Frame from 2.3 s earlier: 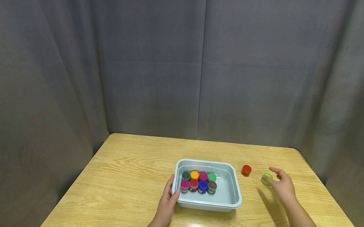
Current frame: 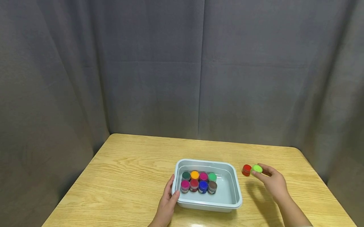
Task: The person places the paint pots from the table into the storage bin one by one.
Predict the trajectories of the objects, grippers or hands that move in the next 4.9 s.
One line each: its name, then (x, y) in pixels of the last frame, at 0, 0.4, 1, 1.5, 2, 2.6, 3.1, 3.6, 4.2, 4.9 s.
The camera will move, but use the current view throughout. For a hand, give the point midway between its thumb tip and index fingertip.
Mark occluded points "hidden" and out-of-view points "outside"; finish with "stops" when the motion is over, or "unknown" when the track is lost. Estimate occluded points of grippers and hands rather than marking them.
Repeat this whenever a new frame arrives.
lime green paint pot: (257, 170) (245, 170) (226, 176) (208, 184) (199, 190) (198, 193) stops
right hand: (252, 164) (239, 165) (222, 170) (205, 179) (197, 185) (196, 189) (196, 188) (202, 180) (223, 166) (241, 162)

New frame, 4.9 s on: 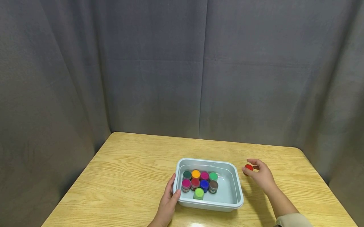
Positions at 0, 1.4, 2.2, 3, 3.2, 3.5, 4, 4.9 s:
bright red paint pot: (248, 170) (248, 170) (245, 163) (221, 177) (216, 182) (211, 188) (208, 192) (207, 194)
right hand: (242, 162) (245, 165) (240, 159) (217, 171) (212, 178) (208, 185) (206, 189) (207, 189)

